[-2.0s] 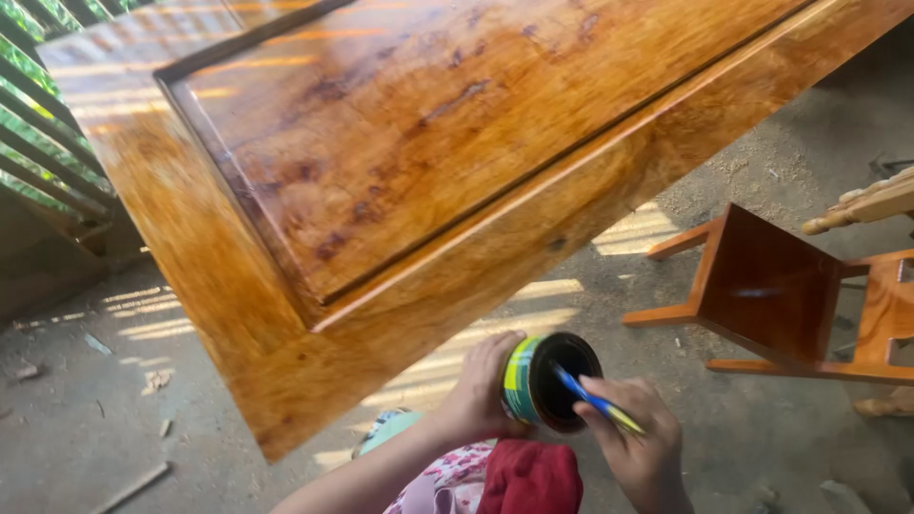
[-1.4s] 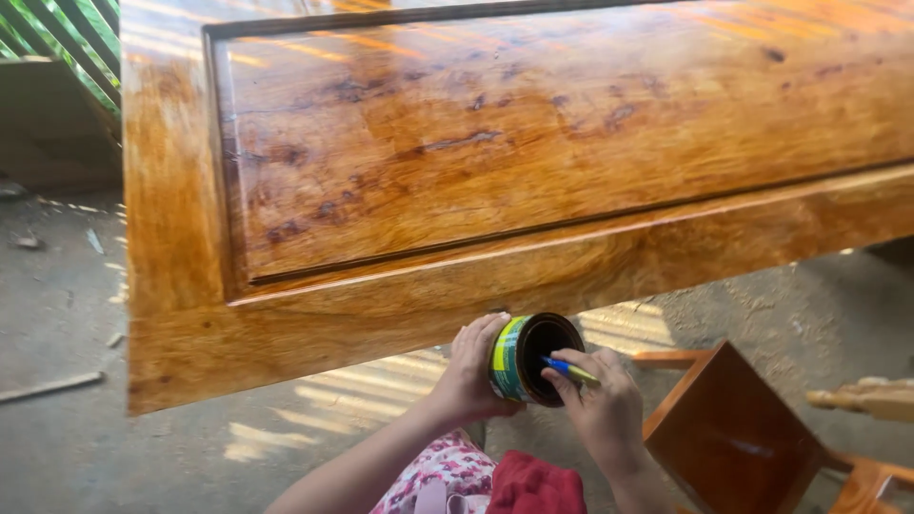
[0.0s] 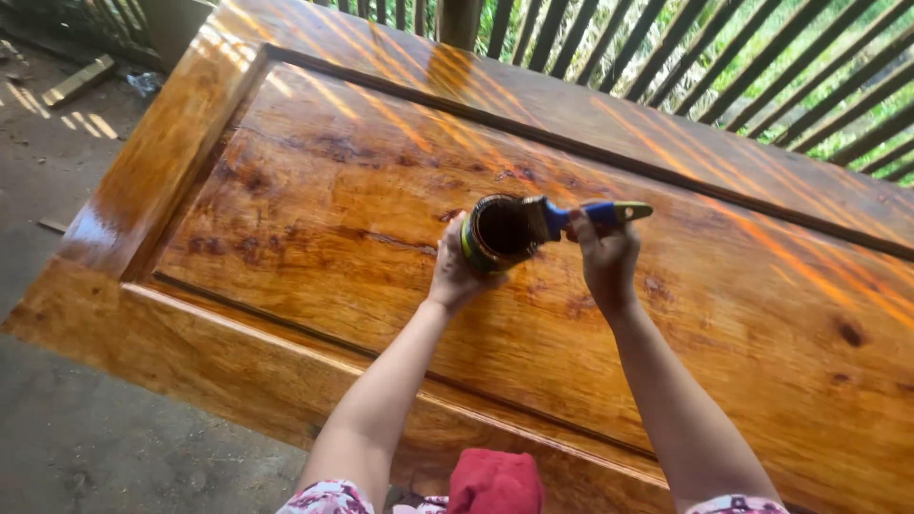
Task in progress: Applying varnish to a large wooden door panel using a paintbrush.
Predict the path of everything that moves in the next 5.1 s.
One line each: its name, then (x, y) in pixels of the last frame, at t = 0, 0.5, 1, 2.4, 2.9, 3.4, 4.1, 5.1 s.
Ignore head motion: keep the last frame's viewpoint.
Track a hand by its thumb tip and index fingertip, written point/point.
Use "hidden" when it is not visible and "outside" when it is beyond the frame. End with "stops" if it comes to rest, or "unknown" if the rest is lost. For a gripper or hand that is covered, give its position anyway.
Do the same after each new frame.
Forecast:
yellow and green varnish can: (497, 234) (494, 180) (436, 147) (372, 150) stops
blue-handled paintbrush: (574, 217) (540, 156) (564, 131) (488, 54) (517, 31) (639, 71) (478, 18) (470, 66)
left hand: (506, 272)/(464, 214) (494, 218)/(458, 159) (458, 180)/(404, 135) (283, 251)/(275, 210) (282, 251)/(279, 201) (275, 253)/(272, 204) (274, 253)/(277, 207) (282, 251)/(282, 206)
right hand: (574, 220)/(575, 218) (534, 158)/(546, 151) (590, 134)/(580, 135) (493, 41)/(500, 45) (523, 14)/(531, 19) (652, 54)/(661, 58) (479, 5)/(488, 2) (471, 63)/(478, 59)

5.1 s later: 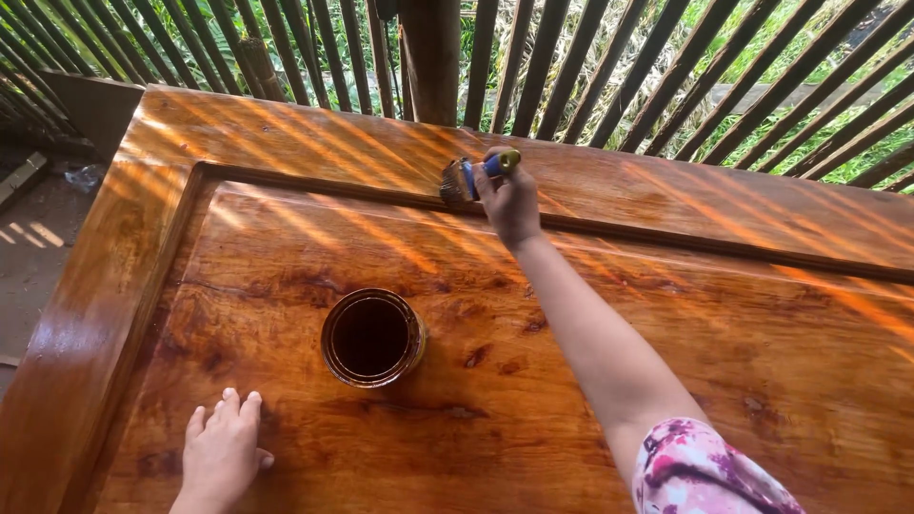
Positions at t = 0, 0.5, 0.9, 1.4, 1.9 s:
blue-handled paintbrush: (474, 174) (620, 213) (430, 163) (478, 213) (572, 239)
right hand: (476, 171)/(484, 162) (617, 208)/(628, 202) (421, 167)/(430, 160) (485, 214)/(485, 208) (592, 260)/(578, 255)

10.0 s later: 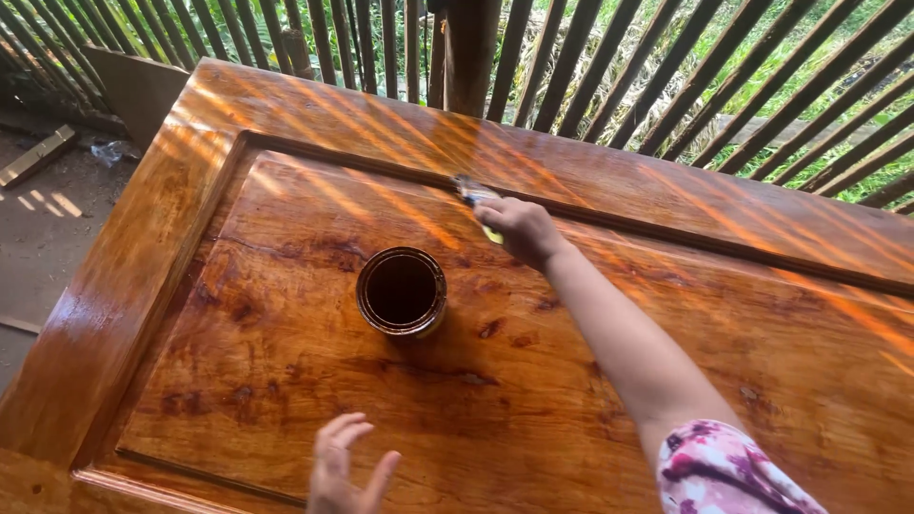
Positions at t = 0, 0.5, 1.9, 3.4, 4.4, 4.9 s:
yellow and green varnish can: (401, 293) (401, 293) hidden outside outside outside
blue-handled paintbrush: (480, 204) (592, 225) outside outside (549, 458) (501, 434)
left hand: (393, 455)/(364, 425) (395, 333)/(326, 278) unknown
right hand: (491, 216)/(476, 212) (606, 245)/(591, 239) outside outside (582, 454)/(559, 465) (531, 428)/(511, 438)

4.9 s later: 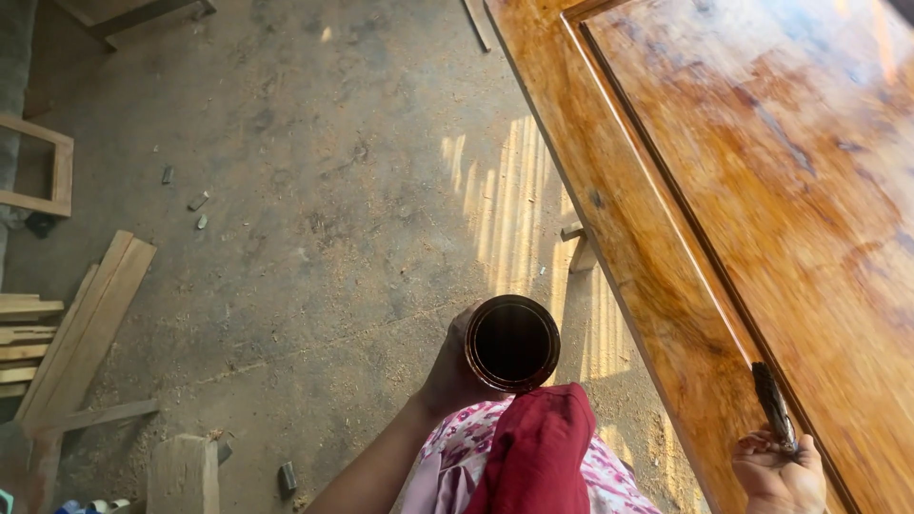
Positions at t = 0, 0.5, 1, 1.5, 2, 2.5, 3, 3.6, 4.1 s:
yellow and green varnish can: (511, 344) (499, 318) (448, 207) (383, 44) outside outside outside outside outside
blue-handled paintbrush: (774, 410) (766, 387) (682, 274) (600, 162) (561, 50) outside outside outside outside
left hand: (525, 388)/(496, 307) (511, 359)/(485, 284) (451, 245)/(417, 170) (392, 83)/(340, 3) (397, 35)/outside outside outside outside outside
right hand: (809, 441)/(783, 422) (801, 417)/(777, 403) (720, 295)/(700, 284) (631, 173)/(611, 162) (597, 41)/(581, 41) outside outside outside outside

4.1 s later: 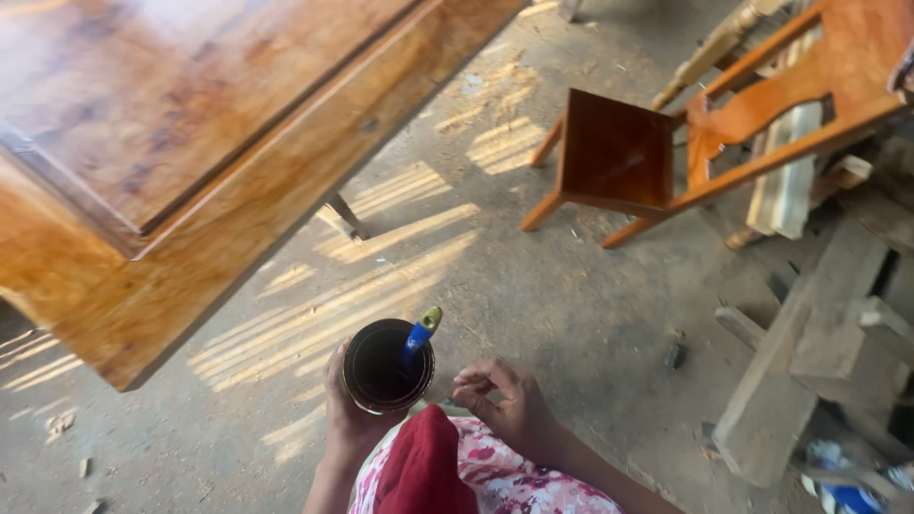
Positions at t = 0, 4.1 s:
yellow and green varnish can: (387, 367) (534, 34)
blue-handled paintbrush: (418, 338) (546, 14)
varnished wooden chair: (640, 154) (678, 93)
left hand: (412, 400)/(340, 348) (552, 68)/(507, 19)
right hand: (458, 396)/(465, 378) (647, 167)/(645, 170)

